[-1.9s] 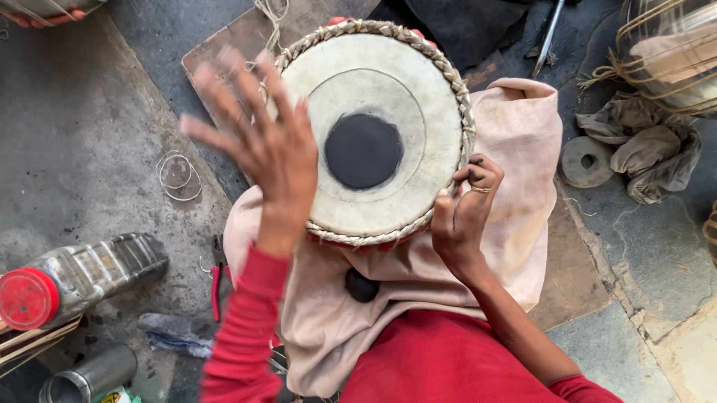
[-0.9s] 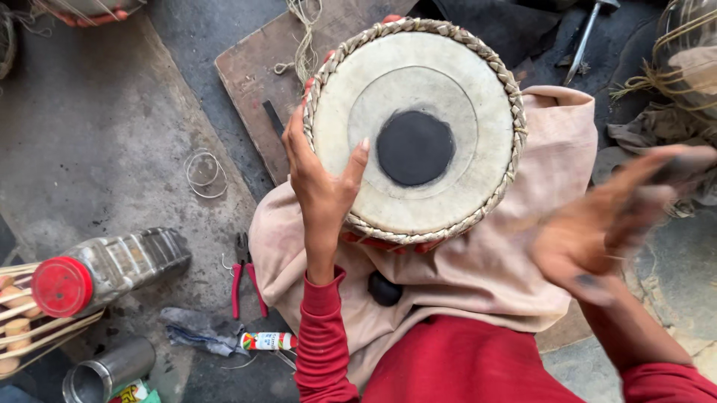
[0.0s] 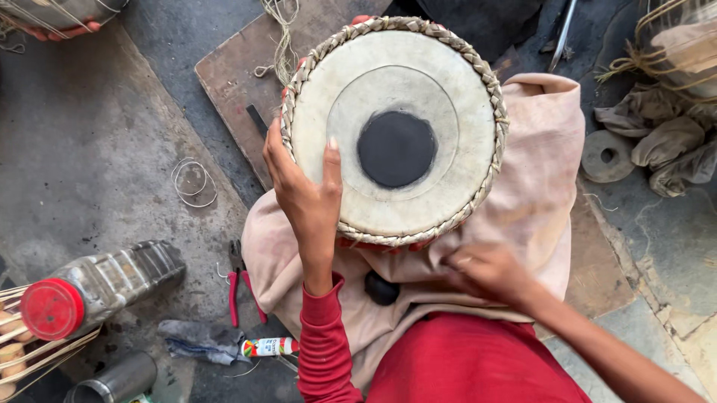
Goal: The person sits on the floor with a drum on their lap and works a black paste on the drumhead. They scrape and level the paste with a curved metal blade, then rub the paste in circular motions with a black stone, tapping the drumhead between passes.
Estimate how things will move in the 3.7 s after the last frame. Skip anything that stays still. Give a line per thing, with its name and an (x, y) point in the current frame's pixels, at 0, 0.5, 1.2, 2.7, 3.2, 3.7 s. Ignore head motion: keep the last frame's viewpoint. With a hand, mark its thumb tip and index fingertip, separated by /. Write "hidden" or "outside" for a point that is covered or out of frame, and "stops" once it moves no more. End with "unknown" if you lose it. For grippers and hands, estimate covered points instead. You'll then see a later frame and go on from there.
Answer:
tabla drum with braided rim: (393, 131) (388, 137) (386, 136) (414, 109) (425, 100) (439, 98)
black polishing stone: (381, 288) (381, 293) hidden (419, 185) hidden hidden
left hand: (330, 143)/(275, 118) (324, 148)/(270, 128) (388, 152)/(339, 108) (376, 189)/(360, 150) (392, 173)/(380, 131) (401, 163)/(384, 124)
right hand: (448, 274)/(452, 267) (401, 290)/(379, 280) (401, 316)/(370, 279) (411, 142)/(404, 137) (454, 85)/(458, 80) (453, 65)/(464, 64)

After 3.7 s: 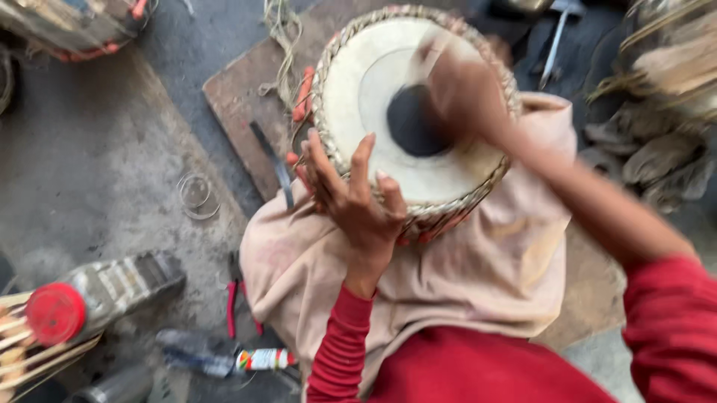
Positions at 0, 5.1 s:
tabla drum with braided rim: (413, 114) (386, 99)
left hand: (379, 173)/(365, 138) (381, 173)/(324, 157)
right hand: (428, 85)/(438, 84) (358, 113)/(356, 80)

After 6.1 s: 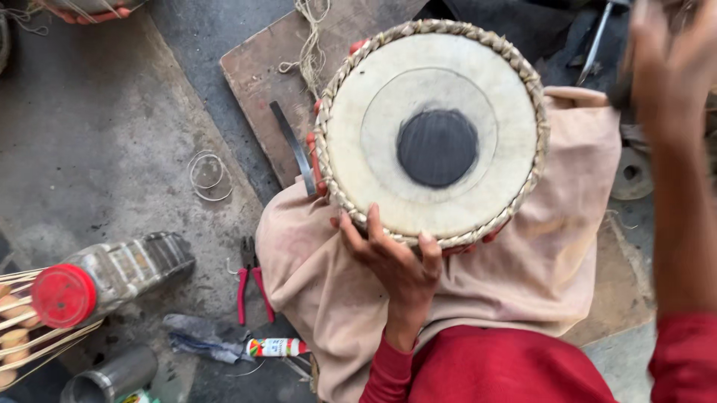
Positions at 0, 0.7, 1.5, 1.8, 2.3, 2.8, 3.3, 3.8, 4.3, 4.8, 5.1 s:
tabla drum with braided rim: (430, 133) (435, 138) (428, 136) (428, 136) (428, 136) (419, 136) (392, 127) (388, 127) (375, 129) (397, 127) (397, 128)
black polishing stone: hidden (596, 202) (597, 203) (573, 227) (444, 217) (429, 185) hidden hidden hidden hidden hidden
left hand: (425, 233)/(369, 208) (350, 77)/(351, 63) (222, 140)/(218, 138) (253, 277)/(243, 286) (410, 249)/(358, 228) (434, 167)/(409, 153) (377, 100)/(374, 102) (310, 68)/(300, 49) (356, 124)/(341, 99) (313, 87)/(300, 70) (305, 82)/(298, 67)

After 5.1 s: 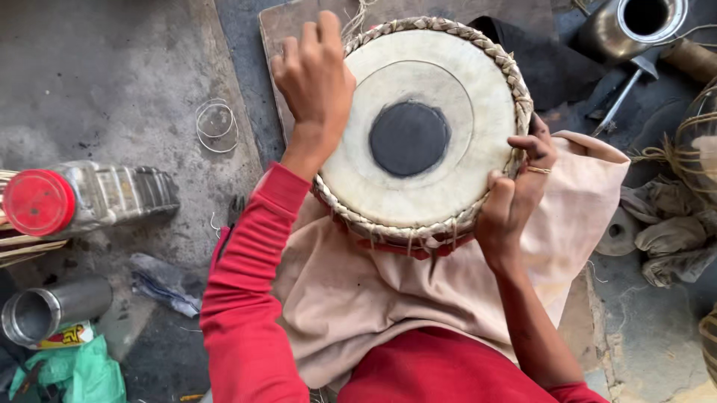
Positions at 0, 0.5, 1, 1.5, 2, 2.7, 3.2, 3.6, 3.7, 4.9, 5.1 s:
tabla drum with braided rim: (418, 130) (398, 130) (402, 133) (390, 131) (395, 137) (396, 134) (396, 134) (402, 135) (399, 128) (419, 139) (412, 131)
left hand: (341, 60)/(338, 43) (328, 76)/(318, 51) (326, 84)/(312, 64) (384, 119)/(376, 101) (329, 67)/(316, 54) (362, 69)/(358, 59) (406, 84)/(406, 74) (389, 35)/(390, 25) (397, 46)/(398, 38) (415, 46)/(409, 47) (435, 93)/(430, 92)
right hand: (495, 176)/(510, 137) (480, 180)/(493, 145) (474, 179)/(487, 143) (469, 175)/(482, 145) (462, 176)/(474, 147) (476, 170)/(485, 138) (480, 178)/(488, 148) (481, 166)/(495, 140) (483, 166)/(496, 140) (515, 178)/(524, 158) (509, 174)/(515, 152)

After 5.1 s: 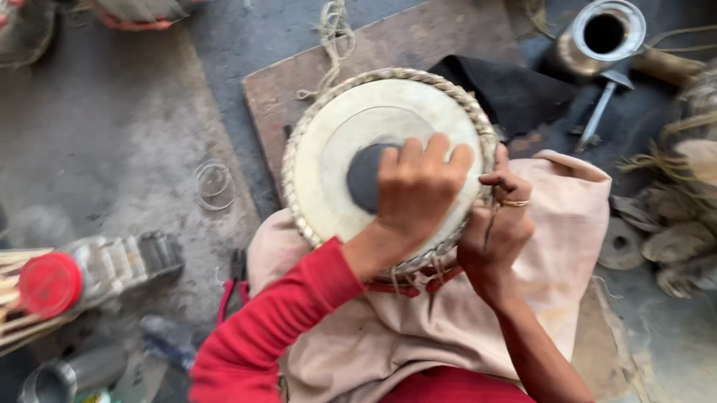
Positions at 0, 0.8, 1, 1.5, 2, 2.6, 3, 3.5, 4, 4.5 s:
tabla drum with braided rim: (389, 172) (403, 178) (392, 172) (405, 179) (402, 179) (422, 191) (426, 188) (450, 169) (459, 164) (464, 158)
black polishing stone: hidden hidden hidden hidden hidden (416, 271) (476, 189) (434, 195) hidden hidden
left hand: (408, 131)/(405, 130) (375, 96)/(372, 98) (407, 142)/(403, 143) (373, 112)/(370, 115) (381, 154)/(380, 158) (357, 280)/(327, 249) (383, 262)/(384, 228) (407, 239)/(410, 201) (421, 228)/(421, 189) (426, 225)/(424, 187)
right hand: (487, 205)/(489, 183) (495, 215)/(497, 192) (492, 220)/(490, 201) (496, 223)/(496, 205) (501, 224)/(499, 206) (405, 265)/(413, 240) (456, 164)/(467, 149) (439, 154)/(448, 132) (496, 89)/(515, 63) (489, 135)/(503, 125)

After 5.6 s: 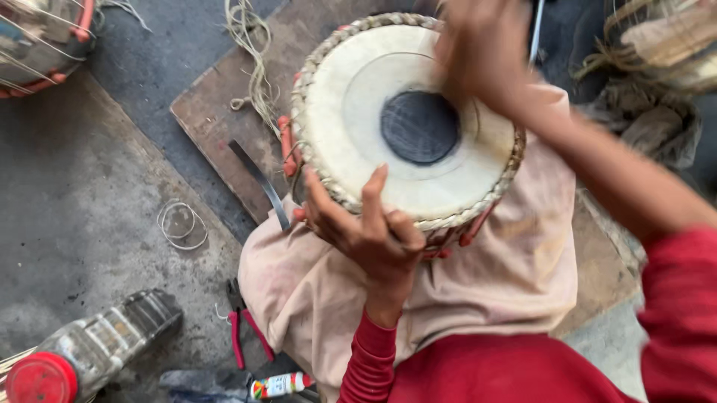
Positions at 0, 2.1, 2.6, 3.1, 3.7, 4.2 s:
tabla drum with braided rim: (408, 123) (412, 92) (406, 111) (384, 169) (385, 166) (371, 163)
left hand: (385, 202)/(376, 163) (409, 173)/(363, 159) (397, 199)/(364, 169) (353, 267)/(351, 230) (368, 190)/(360, 204) (356, 132)/(351, 132)
right hand: (429, 57)/(444, 51) (396, 73)/(404, 70) (383, 70)/(390, 71) (389, 63)/(406, 67) (516, 108)/(520, 75) (464, 165)/(458, 124)

